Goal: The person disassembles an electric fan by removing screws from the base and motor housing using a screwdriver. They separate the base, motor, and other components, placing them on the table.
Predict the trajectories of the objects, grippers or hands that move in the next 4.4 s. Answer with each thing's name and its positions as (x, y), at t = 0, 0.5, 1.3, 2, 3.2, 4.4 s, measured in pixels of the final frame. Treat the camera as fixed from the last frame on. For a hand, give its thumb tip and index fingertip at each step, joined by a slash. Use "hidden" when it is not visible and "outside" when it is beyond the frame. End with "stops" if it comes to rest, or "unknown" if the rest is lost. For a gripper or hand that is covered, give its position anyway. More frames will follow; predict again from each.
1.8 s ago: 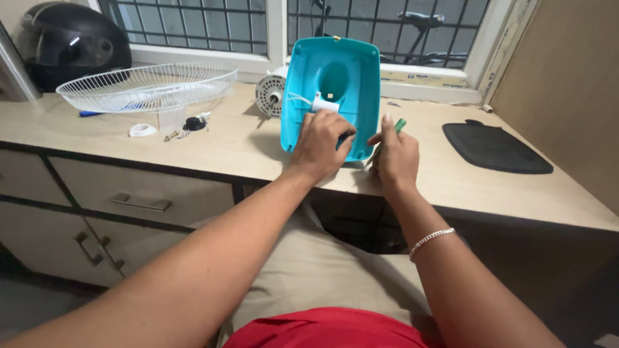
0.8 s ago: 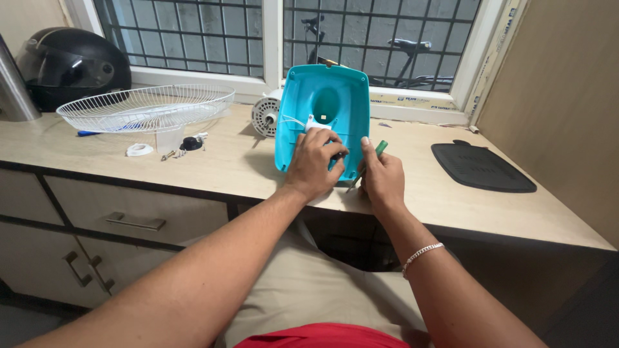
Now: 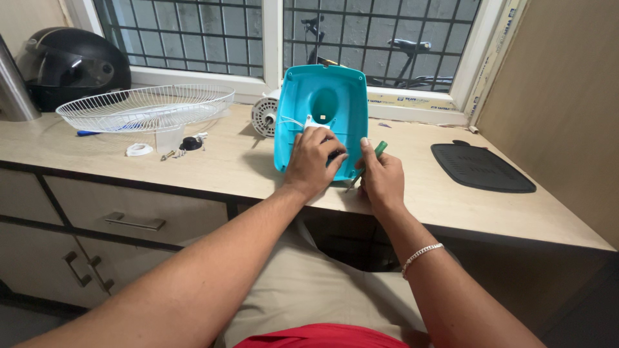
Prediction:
left hand: (345, 159)/(342, 153) (347, 156)/(338, 151) (335, 156)/(335, 154) (332, 148)/(333, 147) (221, 150)/(218, 149) (243, 146)/(237, 143)

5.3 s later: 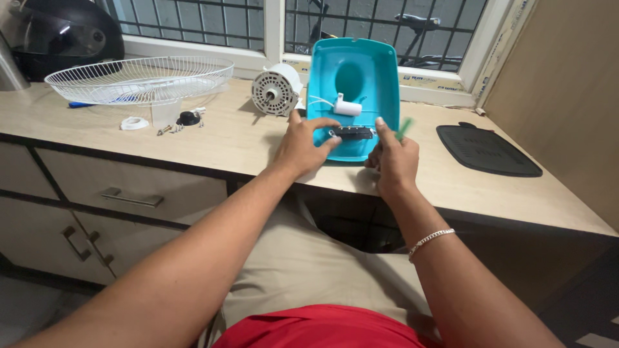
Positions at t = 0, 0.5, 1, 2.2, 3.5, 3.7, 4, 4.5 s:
green-handled screwdriver: (399, 136) (385, 136) (389, 138) stops
left hand: (338, 143)/(338, 124) (333, 147)/(337, 127) (329, 147)/(333, 131) (330, 148)/(328, 129) (335, 143)/(304, 103) (337, 147)/(332, 124) (333, 153)/(329, 133) (329, 148)/(327, 131)
right hand: (380, 119)/(377, 140) (369, 121)/(361, 125) (372, 123)/(360, 131) (369, 132)/(364, 126) (374, 134)/(375, 133) (372, 135)/(372, 136) (373, 132)/(376, 132) (369, 133)/(363, 130)

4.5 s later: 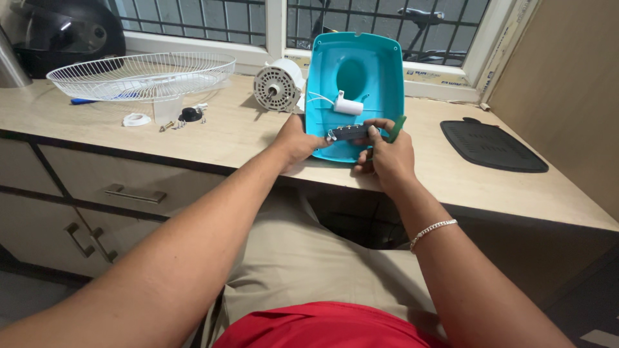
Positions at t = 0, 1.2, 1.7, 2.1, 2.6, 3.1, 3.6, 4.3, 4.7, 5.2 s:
teal plastic fan base: (355, 97) (354, 95) (353, 95) (355, 93) (215, 120) stops
green-handled screwdriver: (394, 133) (349, 140) (350, 141) (370, 132) (365, 141) (366, 134) (434, 139) (410, 143) (416, 142) (396, 152)
black switch block with white buttons: (349, 132) (342, 135) (345, 133) (365, 128) (388, 132) (385, 127) (363, 133) (386, 149) (531, 183) (531, 183)
left hand: (331, 143)/(328, 126) (333, 137)/(321, 116) (329, 134)/(316, 113) (318, 118)/(291, 86) (351, 122)/(334, 109) (350, 120)/(346, 109) (352, 138)/(344, 133) (381, 160)/(369, 151) (377, 152)/(375, 136) (368, 140)/(366, 124)
right hand: (372, 127)/(365, 125) (349, 146)/(350, 127) (351, 145)/(352, 122) (356, 137)/(366, 131) (351, 143)/(358, 134) (355, 136)/(361, 120) (435, 113)/(421, 123) (399, 122)/(399, 136) (406, 121)/(409, 131) (381, 128)/(385, 136)

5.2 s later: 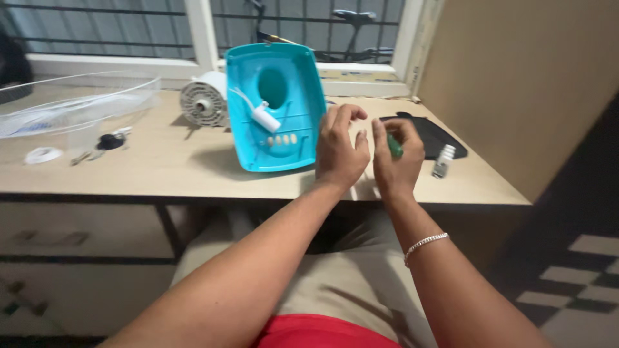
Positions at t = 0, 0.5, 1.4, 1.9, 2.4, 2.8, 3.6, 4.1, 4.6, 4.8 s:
teal plastic fan base: (276, 106) (276, 106) (348, 90) (348, 91) (348, 94) (352, 97) (361, 99) stops
green-handled screwdriver: (392, 144) (370, 132) (374, 79) (368, 88) (373, 88) (382, 88) (392, 91) (387, 91) (378, 85) (382, 82)
white cylindrical capacitor with wires: (266, 119) (266, 119) (342, 105) (342, 105) (344, 109) (351, 113) (361, 116) (356, 113) stops
left hand: (364, 133)/(361, 116) (318, 105)/(296, 84) (341, 102)/(329, 90) (338, 105)/(329, 86) (339, 107)/(330, 94) (350, 111)/(338, 99) (359, 113)/(346, 97) stops
right hand: (376, 120)/(381, 128) (350, 124)/(357, 123) (360, 67)/(368, 79) (349, 81)/(364, 85) (354, 79)/(365, 88) (360, 77)/(373, 87) (376, 76)/(388, 89) (367, 79)/(382, 89) (353, 80)/(371, 84) (357, 75)/(390, 62)

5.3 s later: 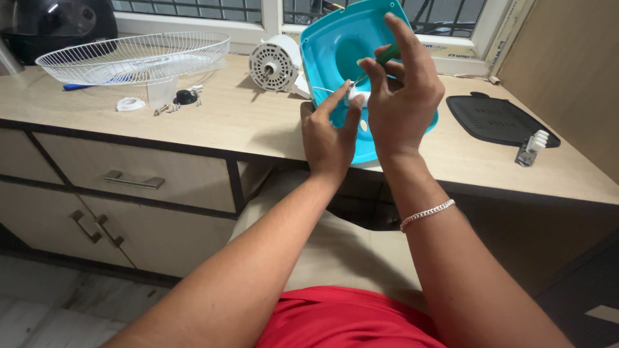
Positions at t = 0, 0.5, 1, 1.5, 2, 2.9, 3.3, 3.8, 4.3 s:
right hand: (363, 57)/(390, 17) (368, 53)/(388, 28) (374, 54)/(385, 30) (366, 48)/(379, 29) (372, 50)/(373, 25) (378, 54)/(381, 30) (372, 52)/(384, 17) (381, 54)/(390, 25) (369, 57)/(383, 36)

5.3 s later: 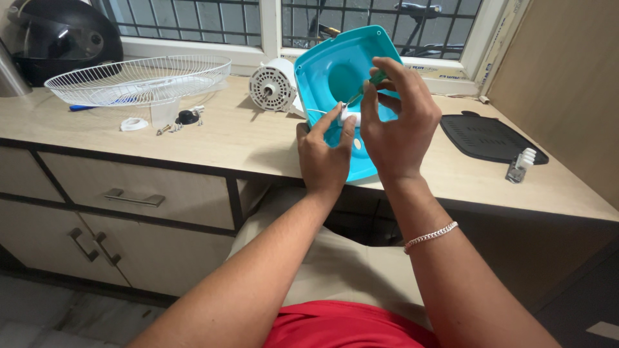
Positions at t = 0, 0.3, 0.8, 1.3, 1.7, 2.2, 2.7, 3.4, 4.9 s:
teal plastic fan base: (352, 102) (353, 103) (353, 103) (353, 104) (352, 103) (351, 102) (351, 102) (352, 102) (368, 105)
green-handled screwdriver: (369, 85) (365, 81) (365, 87) (367, 87) (367, 85) (373, 84) (373, 86) (404, 91) (371, 133)
left hand: (355, 121)/(341, 105) (354, 121)/(340, 105) (355, 120)/(340, 105) (355, 121)/(340, 105) (354, 121)/(340, 106) (355, 120)/(338, 104) (354, 119)/(339, 105) (353, 121)/(339, 106) (356, 104)/(354, 102)
right hand: (366, 81)/(373, 58) (349, 85)/(363, 57) (366, 81)/(366, 57) (359, 79)/(366, 53) (366, 80)/(370, 55) (369, 85)/(382, 59) (363, 84)/(380, 53) (386, 79)/(396, 72) (356, 132)/(359, 112)

